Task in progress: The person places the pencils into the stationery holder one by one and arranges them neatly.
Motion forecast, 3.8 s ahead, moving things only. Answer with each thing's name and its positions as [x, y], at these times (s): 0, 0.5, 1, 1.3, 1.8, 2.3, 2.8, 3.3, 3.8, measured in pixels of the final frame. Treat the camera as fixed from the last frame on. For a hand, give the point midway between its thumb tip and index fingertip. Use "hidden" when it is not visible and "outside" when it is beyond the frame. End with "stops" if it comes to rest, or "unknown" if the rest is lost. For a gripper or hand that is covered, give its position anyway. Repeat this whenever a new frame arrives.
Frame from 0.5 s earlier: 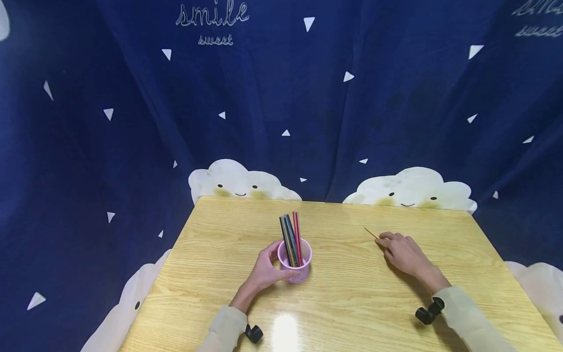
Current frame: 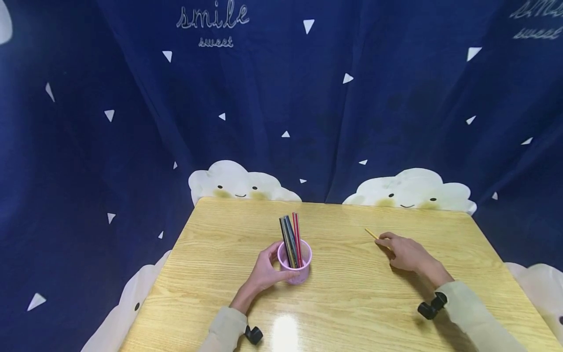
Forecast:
yellow wooden paintbrush: [392, 246] [392, 247] [392, 248] [391, 247] [383, 242] [367, 229] [345, 224] [322, 219] [309, 228]
right hand: [385, 249] [384, 248] [385, 247] [384, 246] [379, 237] [369, 227] [347, 221] [324, 220] [311, 228]

